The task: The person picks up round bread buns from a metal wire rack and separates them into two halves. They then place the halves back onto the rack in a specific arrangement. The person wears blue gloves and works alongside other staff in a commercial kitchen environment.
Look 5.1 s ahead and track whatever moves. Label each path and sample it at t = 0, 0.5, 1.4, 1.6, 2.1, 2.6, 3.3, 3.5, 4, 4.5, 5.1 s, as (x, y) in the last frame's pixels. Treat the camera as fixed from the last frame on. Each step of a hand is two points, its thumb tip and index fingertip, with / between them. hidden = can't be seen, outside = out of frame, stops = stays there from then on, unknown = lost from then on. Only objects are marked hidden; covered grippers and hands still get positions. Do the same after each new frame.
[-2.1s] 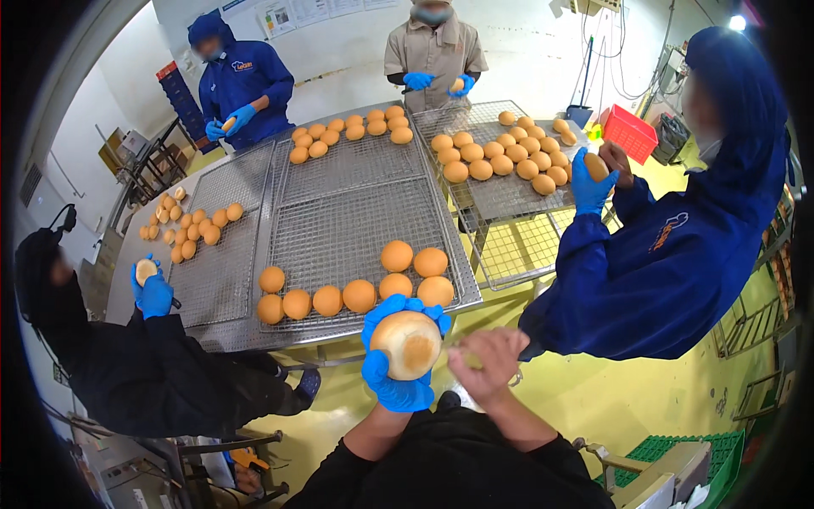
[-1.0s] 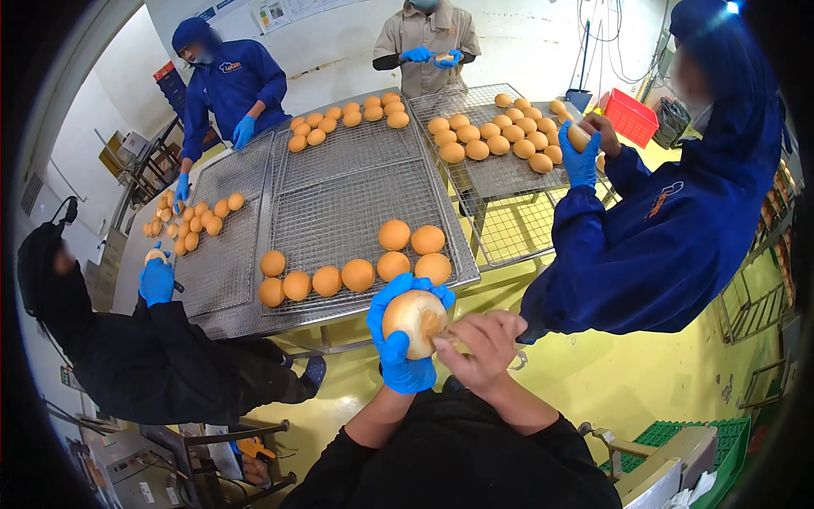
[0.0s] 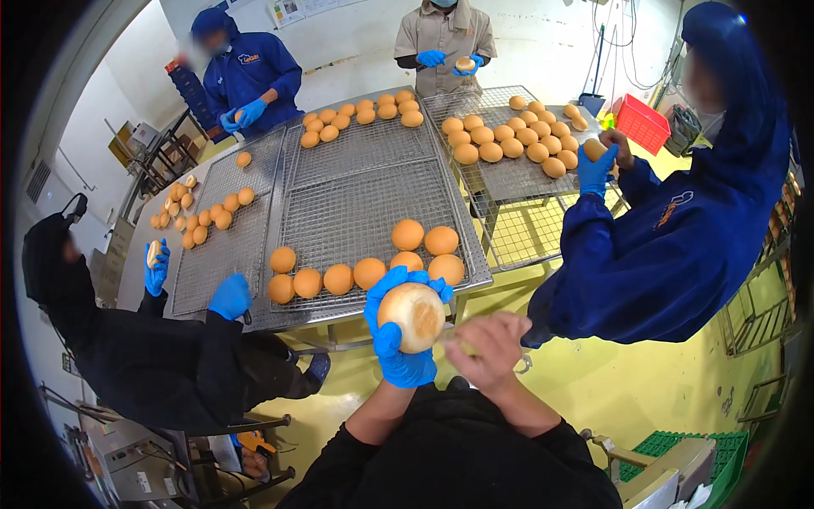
round golden bun: (411, 317) (409, 304) (426, 295) (431, 291) (432, 294) (430, 303) (412, 303) (410, 303) (427, 310) (365, 243) (357, 252)
small metal blade: (460, 341) (492, 309) (452, 328) (453, 327) (460, 320) (465, 311) (479, 310) (489, 314) (445, 348) (501, 329) (476, 317)
left hand: (386, 326)/(397, 268) (363, 285)/(415, 259) (402, 290)/(428, 263) (409, 287)/(432, 261) (415, 291)/(432, 264) (414, 304)/(432, 272) (379, 286)/(428, 271) (380, 283)/(428, 269) (405, 295)/(437, 282) (379, 243)/(363, 234) (383, 246)/(363, 242)
right hand: (450, 329)/(464, 326) (477, 309)/(489, 306) (448, 316)/(461, 312) (451, 318)/(463, 311) (454, 309)/(465, 306) (455, 313)/(468, 307) (468, 310)/(482, 303) (469, 315)/(484, 308) (443, 341)/(455, 332) (493, 332)/(501, 332) (470, 320)/(477, 322)

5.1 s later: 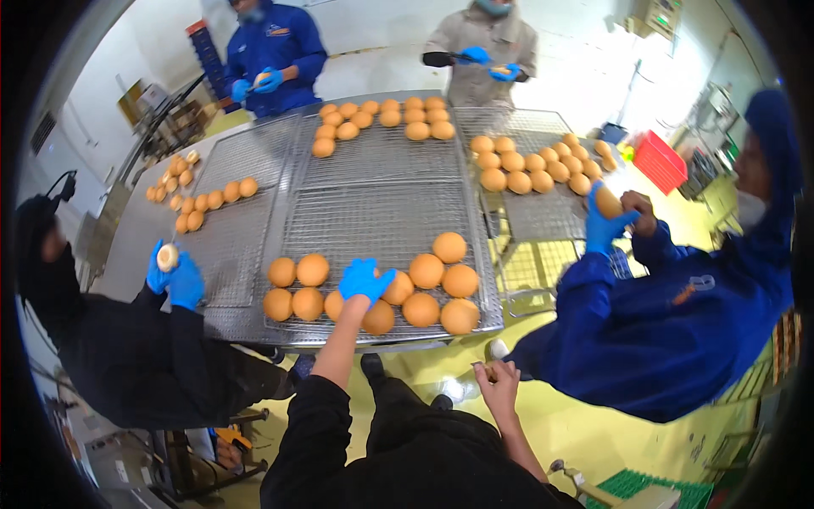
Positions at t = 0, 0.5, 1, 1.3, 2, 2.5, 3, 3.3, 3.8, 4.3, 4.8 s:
round golden bun: (248, 187) (248, 187) (254, 198) (246, 198) (441, 404) (405, 428) (406, 436) (404, 438) (410, 434) (411, 437) (404, 439)
small metal blade: (483, 365) (388, 318) (369, 302) (372, 315) (477, 427) (458, 427) (460, 433) (431, 446) (418, 451) (422, 451) (442, 447)
left hand: (396, 273)/(374, 263) (282, 195)/(270, 195) (265, 200)/(254, 192) (251, 189)/(247, 191) (405, 388)/(452, 343) (377, 422)/(415, 366) (385, 434)/(419, 380) (384, 439)/(414, 383) (390, 437)/(415, 380) (399, 444)/(417, 386) (392, 447)/(410, 393)
right hand: (477, 369)/(484, 371) (374, 322)/(383, 320) (354, 302)/(362, 306) (359, 313)/(367, 317) (464, 421)/(477, 425) (440, 428)/(456, 429) (453, 428)/(467, 431) (437, 436)/(451, 441) (418, 438)/(435, 442) (420, 436)/(437, 439) (416, 442)/(434, 445)

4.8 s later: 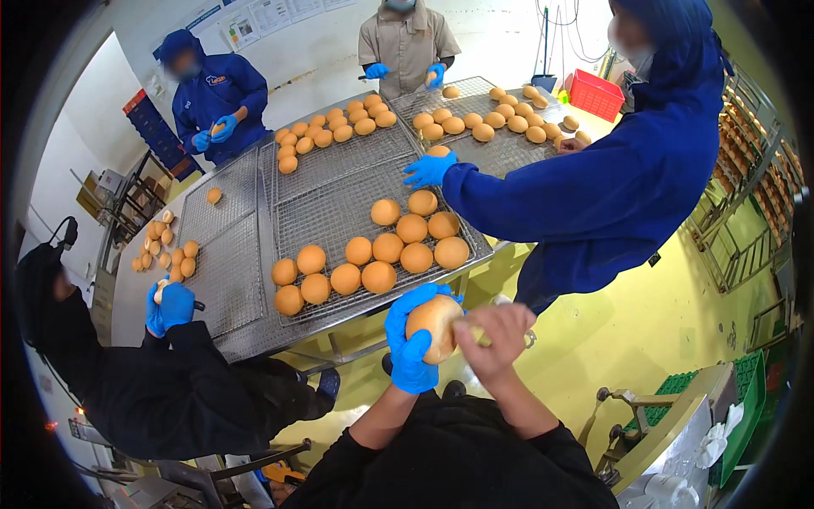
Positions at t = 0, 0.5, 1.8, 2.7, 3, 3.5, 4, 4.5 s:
round golden bun: (434, 328) (430, 333) (361, 214) (369, 227) stops
round golden bun: (188, 267) (188, 267) (188, 267) (188, 267) (192, 266) (199, 255) (207, 242) (239, 282)
small metal blade: (472, 331) (485, 293) (496, 288) hidden hidden hidden hidden hidden
left hand: (426, 336)/(424, 288) (401, 326)/(422, 290) (369, 212)/(358, 201) (210, 219)/(205, 227) (203, 266)/(190, 268) (203, 286)/(190, 292) (194, 252)/(204, 246) (231, 302)/(241, 257)
right hand: (447, 337)/(463, 329) (474, 296)/(483, 297) (489, 287)/(493, 289) (403, 220)/(410, 223) (381, 202)/(385, 199) (387, 244)/(393, 243) (441, 268)/(446, 265) (506, 309)/(509, 307)

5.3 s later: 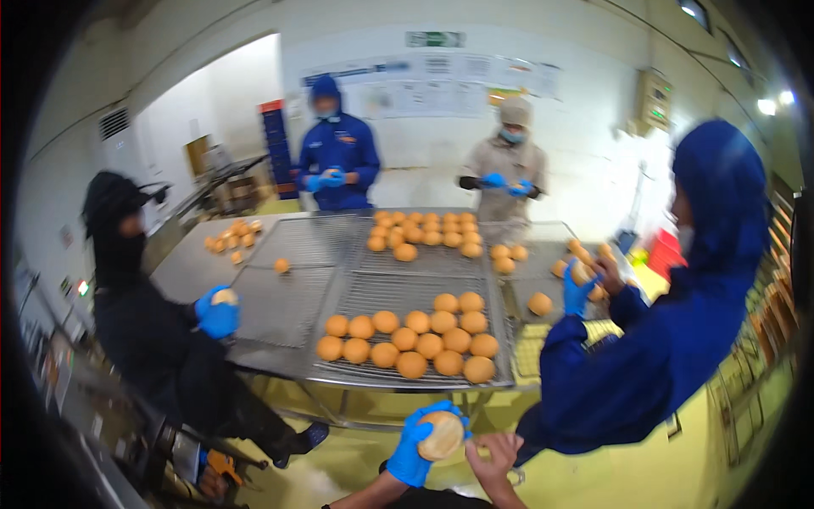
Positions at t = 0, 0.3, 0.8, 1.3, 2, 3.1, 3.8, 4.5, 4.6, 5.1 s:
round golden bun: (440, 435) (456, 437) (417, 463) (304, 487) (274, 467) (287, 485) (293, 489) (301, 468) (311, 464) (389, 456)
small metal blade: (476, 442) (479, 447) (428, 480) (352, 483) hidden (363, 477) (354, 492) (412, 473) (422, 473) (451, 485)
left hand: (427, 424)/(446, 405) (423, 421)/(449, 414) (392, 442)/(416, 438) (317, 474)/(333, 456) (282, 450)/(310, 452) (301, 477)/(321, 452) (317, 494)/(338, 456) (302, 442)/(349, 436) (310, 436)/(355, 433) (363, 429)/(413, 417)
right hand: (469, 442)/(477, 445) (467, 449)/(477, 451) (422, 477)/(431, 477) (339, 486)/(347, 489) (503, 419)/(518, 416) (344, 474)/(352, 482) (348, 490)/(356, 497) (404, 470)/(416, 478) (413, 472)/(425, 480) (434, 482)/(455, 482)

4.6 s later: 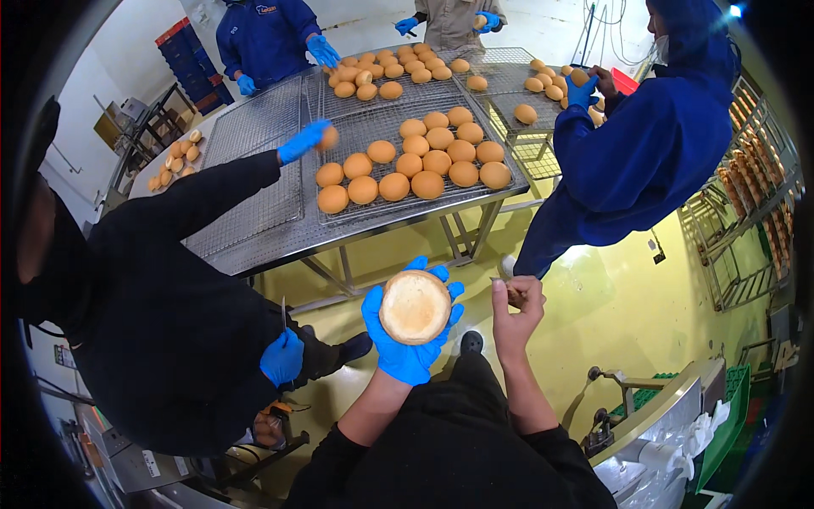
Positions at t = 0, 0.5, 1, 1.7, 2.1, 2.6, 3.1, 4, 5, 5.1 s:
round golden bun: (415, 307) (483, 261) (557, 247) (614, 455) (604, 493) (602, 488) (604, 440) (557, 247) (377, 124) (383, 133)
small metal blade: (501, 282) (547, 279) (589, 265) (590, 491) outside outside (578, 464) (581, 253) (521, 213) (518, 213)
left hand: (370, 288)/(419, 259) (434, 245)/(478, 215) (518, 235)/(542, 210) (630, 424)/(628, 436) (628, 470)/(615, 484) (629, 459)/(616, 479) (620, 420)/(619, 425) (559, 238)/(563, 235) (389, 126)/(373, 117) (392, 138)/(377, 127)
right hand: (491, 285)/(506, 290) (527, 282)/(550, 272) (574, 272)/(595, 268) (591, 484)/(592, 492) outside (584, 505)/outside (579, 462)/(594, 471) (563, 254)/(579, 255) (513, 207)/(520, 214) (509, 206)/(516, 213)

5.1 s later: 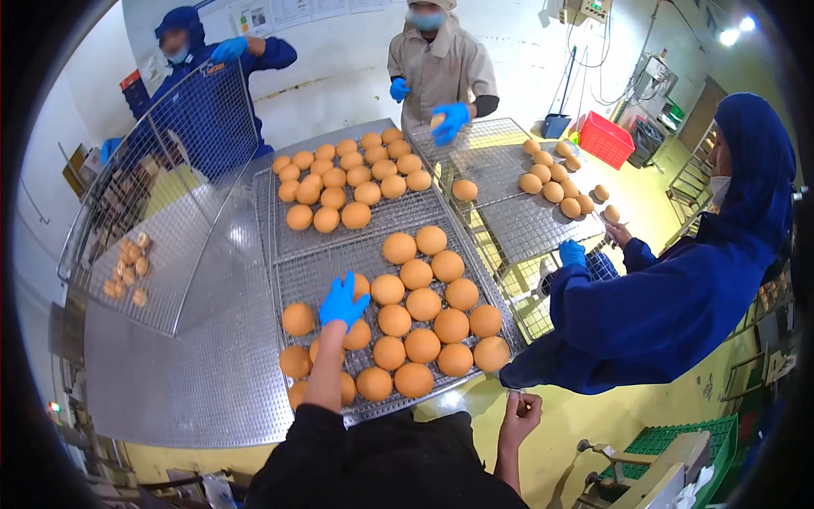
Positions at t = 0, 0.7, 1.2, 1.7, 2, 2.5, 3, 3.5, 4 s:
small metal blade: (520, 401) (495, 374) (490, 370) (507, 368) (497, 358) (484, 340) (482, 344) (481, 349) (504, 329)
round golden bun: (298, 319) (298, 319) (315, 319) stops
left hand: (368, 295)/(347, 274) (370, 330)/(359, 301) (332, 319)/(309, 303) (275, 344)/(275, 352) (291, 343)/(287, 353) (271, 335)/(270, 333) (349, 336)/(345, 328) (304, 365)/(311, 354) (382, 326)/(383, 330)
right hand: (511, 394)/(518, 400) (484, 369)/(493, 374) (480, 368)/(488, 373) (500, 360)/(504, 369) (490, 351)/(495, 363) (475, 333)/(478, 342) (485, 345)/(494, 345) (471, 350)/(481, 347) (490, 327)/(498, 329)

